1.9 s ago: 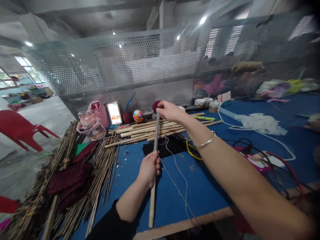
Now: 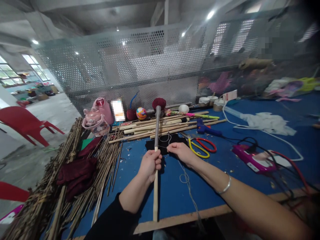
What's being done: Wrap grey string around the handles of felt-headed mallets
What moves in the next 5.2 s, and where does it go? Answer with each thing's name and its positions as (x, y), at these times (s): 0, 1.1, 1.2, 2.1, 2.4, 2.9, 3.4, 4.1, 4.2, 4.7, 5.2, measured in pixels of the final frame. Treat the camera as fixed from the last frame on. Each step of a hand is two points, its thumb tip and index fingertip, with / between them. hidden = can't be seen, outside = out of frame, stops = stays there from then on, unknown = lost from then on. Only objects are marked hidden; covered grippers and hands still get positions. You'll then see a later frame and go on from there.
maroon felt-headed mallet with grey-wrapped wooden handle: (157, 149) (159, 148) (158, 147) (157, 146) (159, 147) stops
grey string: (186, 176) (186, 177) (185, 177) (186, 175) (187, 175) (186, 174) (186, 175) (185, 174) (185, 174) (185, 171) (185, 169)
left hand: (162, 149)/(157, 153) (162, 149)/(163, 150) (162, 149)/(163, 150) (161, 147)/(161, 152) (159, 148)/(164, 149) (163, 150)/(165, 151) (162, 148)/(162, 152) (162, 149)/(165, 153) (162, 149)/(167, 152) (164, 149)/(166, 152) (163, 149)/(164, 151)
right hand: (167, 148)/(168, 152) (165, 144)/(168, 149) (166, 145)/(170, 148) (166, 144)/(169, 147) (167, 143)/(170, 146) stops

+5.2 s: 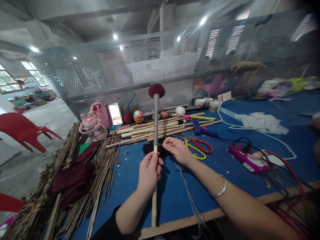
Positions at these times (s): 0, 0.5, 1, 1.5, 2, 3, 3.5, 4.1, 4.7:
left hand: (158, 152)/(160, 154) (156, 152)/(159, 156) (157, 152)/(161, 153) (157, 153)/(159, 161) (165, 159)/(162, 165) (163, 156)/(164, 158) (162, 156)/(163, 158) (162, 154)/(164, 160) (161, 156)/(165, 160)
right hand: (163, 144)/(165, 147) (160, 143)/(163, 146) (160, 145)/(162, 148) (159, 148)/(161, 150) (160, 152)/(155, 139) (164, 146)/(160, 132) stops

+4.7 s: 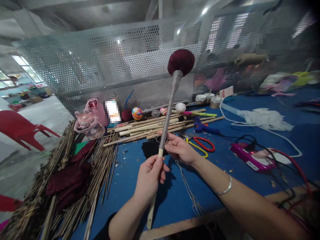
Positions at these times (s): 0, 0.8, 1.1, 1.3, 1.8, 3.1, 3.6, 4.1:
maroon felt-headed mallet with grey-wrapped wooden handle: (162, 147) (162, 150) (160, 150) (162, 150) (155, 150) (148, 154) (143, 152) (144, 152)
grey string: (183, 177) (185, 180) (185, 181) (186, 184) (186, 182) (179, 173) stops
left hand: (162, 156)/(166, 160) (160, 157)/(166, 160) (166, 159)/(161, 157) (164, 156)/(166, 158) (156, 154)/(161, 157) (151, 152)/(153, 154) (150, 152)/(148, 154) (147, 154)/(141, 147)
right hand: (165, 146)/(158, 133) (164, 148)/(157, 141) (162, 147)/(157, 142) (165, 144)/(158, 141) (165, 143)/(161, 139) (171, 144)/(170, 144) (197, 165)/(210, 176) (232, 202)/(218, 182)

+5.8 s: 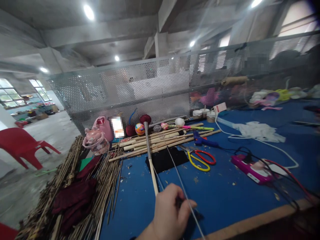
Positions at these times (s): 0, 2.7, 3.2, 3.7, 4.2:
maroon felt-headed mallet with grey-wrapped wooden handle: (150, 162) (150, 165) (157, 162) (156, 165) (164, 164)
grey string: (182, 185) (188, 190) (188, 190) (188, 190) (194, 197)

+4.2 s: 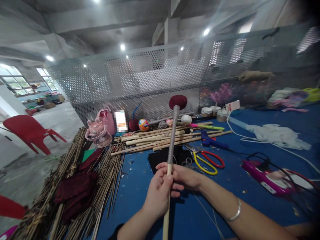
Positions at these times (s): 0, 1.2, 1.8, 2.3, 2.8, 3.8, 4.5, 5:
maroon felt-headed mallet with grey-wrapped wooden handle: (170, 167) (167, 154) (170, 158) (170, 149) (170, 149) (162, 166) (157, 166) (162, 165)
grey string: (201, 205) (194, 173) (194, 173) (194, 173) (194, 173) (194, 173) (187, 178) (197, 199)
multicoloured ball: (143, 125) (144, 124) (144, 124) (144, 114) (141, 119) stops
left hand: (174, 173)/(175, 172) (147, 129)/(138, 122) (149, 128)/(138, 124) (148, 119)/(142, 109) unknown
right hand: (170, 173)/(158, 169) (170, 182)/(167, 177) (170, 179)/(168, 176) (173, 177)/(169, 173) (174, 177)/(169, 172) (157, 180)/(159, 177) (168, 159)/(171, 163) (161, 157)/(161, 154)

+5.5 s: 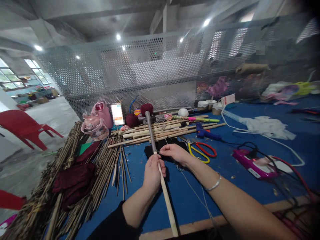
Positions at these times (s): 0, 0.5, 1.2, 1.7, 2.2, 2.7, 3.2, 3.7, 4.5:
left hand: (158, 153)/(161, 157) (156, 153)/(155, 160) (156, 155)/(161, 157) (156, 156)/(160, 160) (163, 157)/(164, 160) (161, 155)/(161, 160) (166, 158)/(165, 160) (168, 160)/(164, 160) (167, 164)/(158, 148)

